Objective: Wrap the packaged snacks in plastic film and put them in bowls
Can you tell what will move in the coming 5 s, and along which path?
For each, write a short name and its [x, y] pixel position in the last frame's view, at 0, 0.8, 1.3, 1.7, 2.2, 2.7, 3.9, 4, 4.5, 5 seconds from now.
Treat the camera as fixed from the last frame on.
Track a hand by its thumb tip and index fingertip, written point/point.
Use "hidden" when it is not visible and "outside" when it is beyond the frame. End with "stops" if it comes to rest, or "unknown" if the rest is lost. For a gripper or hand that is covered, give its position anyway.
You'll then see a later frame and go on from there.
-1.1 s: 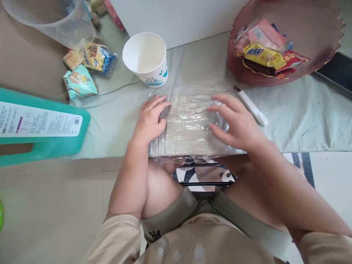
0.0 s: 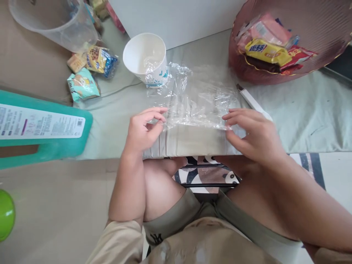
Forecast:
clear plastic film sheet: [193, 99] [200, 112] [197, 111] [197, 112] [201, 111] [202, 104] [210, 150] [214, 149] [210, 134] [203, 118]
left hand: [162, 123]/[166, 124] [149, 97]/[150, 108] [162, 100]/[159, 108] [161, 104]/[161, 110] [163, 103]/[151, 89] [187, 114]/[191, 101] [201, 114]/[209, 117] [204, 119]/[206, 110] [190, 105]/[195, 106] [185, 106]/[187, 93]
right hand: [227, 130]/[225, 131] [243, 94]/[240, 101] [240, 96]/[241, 108] [242, 105]/[246, 92] [246, 109]/[247, 90] [208, 128]/[210, 106] [234, 114]/[231, 117] [229, 116]/[227, 108] [223, 109]/[226, 108] [233, 106]/[234, 110]

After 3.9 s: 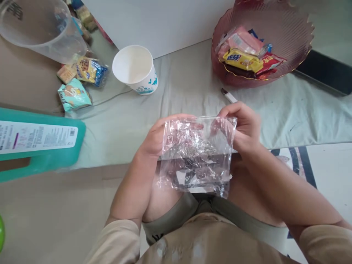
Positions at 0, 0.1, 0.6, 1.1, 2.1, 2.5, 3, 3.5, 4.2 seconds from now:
clear plastic film sheet: [198, 153] [201, 151] [199, 136] [193, 121] [196, 111] [196, 113] [197, 120] [193, 128] [199, 128]
left hand: [187, 119]/[196, 121] [190, 124]/[193, 115] [179, 110]/[184, 111] [175, 111]/[177, 99] [176, 108]/[164, 89] [185, 115]/[185, 113] [180, 111]/[178, 119] [186, 127]/[185, 109] [194, 118]/[194, 117]
right hand: [215, 119]/[215, 121] [212, 121]/[211, 113] [209, 114]/[212, 112] [218, 109]/[220, 113] [202, 113]/[208, 118] [202, 117]/[204, 114] [213, 106]/[211, 121] [205, 125]/[204, 113] [205, 117]/[202, 120]

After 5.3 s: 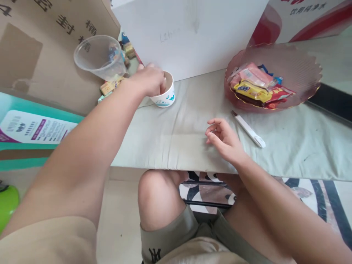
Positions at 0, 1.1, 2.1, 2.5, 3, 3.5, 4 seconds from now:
white paper bowl with blue print: [163, 90] [190, 112] [188, 113] [183, 106] [178, 86] stops
blue and yellow snack packets: [118, 81] [118, 81] [118, 81] [118, 81] [118, 81] [118, 81] [130, 91]
mint green snack packet: [109, 105] [109, 105] [109, 105] [109, 105] [109, 105] [109, 105] [118, 112]
green-edged cracker packet: [107, 88] [107, 88] [107, 88] [107, 88] [107, 88] [107, 88] [111, 94]
left hand: [160, 85]/[161, 79] [191, 105]/[197, 105] [191, 117]/[190, 115] [154, 76]/[156, 83] [124, 107]/[124, 116] [105, 114]/[110, 125] [96, 119]/[98, 127]
right hand: [205, 133]/[207, 126] [199, 127]/[196, 124] [193, 127]/[191, 125] [191, 120]/[187, 118] [169, 132]/[162, 124] [114, 118]/[107, 100] [128, 122]/[116, 107]

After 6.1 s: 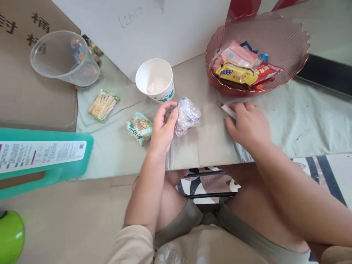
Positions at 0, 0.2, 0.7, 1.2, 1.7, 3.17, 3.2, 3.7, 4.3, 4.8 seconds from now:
blue and yellow snack packets: [186, 115] [188, 111] [196, 110] [175, 106] [185, 117] [194, 127] [194, 127] [197, 129] [198, 131] [195, 131]
white utility knife: [229, 111] [222, 115] [210, 122] [217, 115] [228, 109] [234, 114] stops
clear plastic film sheet: [186, 115] [189, 111] [197, 112] [175, 103] [186, 116] [191, 124] [191, 125] [183, 121] [187, 124] [193, 127]
left hand: [179, 108]/[175, 104] [189, 116]/[180, 102] [198, 125]/[189, 106] [175, 110]/[160, 105] [187, 126]/[181, 114] [181, 117]/[175, 119] [178, 117]/[174, 121] [170, 122]/[167, 110] [177, 110]/[169, 117] [164, 101]/[167, 111]
right hand: [226, 117]/[227, 110] [219, 117]/[217, 113] [203, 124]/[206, 135] [215, 120]/[214, 121] [226, 113]/[225, 107] [204, 131]/[200, 129] [205, 130]/[201, 130] [210, 126]/[200, 118] [210, 128]/[200, 116] [219, 125]/[222, 129]

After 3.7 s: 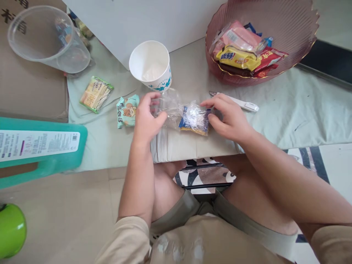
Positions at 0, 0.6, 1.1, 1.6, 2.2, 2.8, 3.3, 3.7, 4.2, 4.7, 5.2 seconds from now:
blue and yellow snack packets: [195, 120] [196, 121] [192, 121] [193, 120] [193, 120] [193, 120] [193, 120] [193, 120] [193, 120] [188, 123] [195, 127]
clear plastic film sheet: [180, 111] [184, 113] [190, 116] [193, 104] [197, 108] [197, 124] [197, 127] [201, 130] stops
left hand: [166, 113]/[163, 100] [174, 98]/[166, 107] [159, 87]/[163, 100] [150, 93]/[143, 93] [175, 130]/[170, 135] [168, 146]/[159, 147] [169, 112]/[166, 105] [179, 105]/[178, 94] [176, 111]/[180, 98] [173, 111]/[178, 100] [172, 110]/[177, 99]
right hand: [208, 116]/[198, 108] [208, 118]/[198, 105] [217, 112]/[221, 118] [274, 94]/[260, 90] [215, 124]/[215, 129] [229, 150]/[228, 155] [217, 123]/[220, 130] [210, 123]/[201, 107] [212, 115]/[207, 104] [190, 140]/[178, 120] [195, 134]/[184, 119]

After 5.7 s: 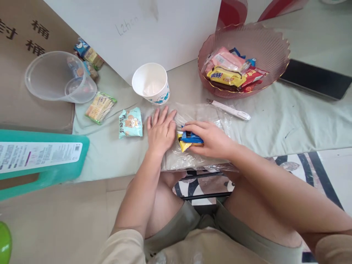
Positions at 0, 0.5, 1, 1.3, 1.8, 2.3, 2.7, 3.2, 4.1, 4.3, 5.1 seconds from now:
blue and yellow snack packets: [190, 139] [226, 101] [255, 54] stops
clear plastic film sheet: [200, 133] [199, 138] [202, 138] [200, 140] [198, 139] [211, 140] [220, 135] [224, 133] [221, 131] [211, 132] [203, 132]
left hand: [171, 121]/[176, 111] [172, 120]/[175, 111] [174, 123]/[175, 111] [174, 127]/[175, 108] [175, 122]/[172, 111] [164, 153]/[176, 135] [192, 166]/[204, 150] [194, 164]/[201, 150] [185, 148]/[183, 151] [169, 128]/[167, 136] [166, 120]/[162, 127]
right hand: [190, 146]/[180, 131] [222, 106]/[224, 80] [257, 97]/[250, 76] [240, 140]/[220, 137] [227, 165]/[230, 168] [256, 148]/[262, 147] [266, 141]/[276, 138] [269, 134]/[277, 134] [265, 133]/[272, 134] [247, 140]/[253, 134] [254, 122]/[253, 128]

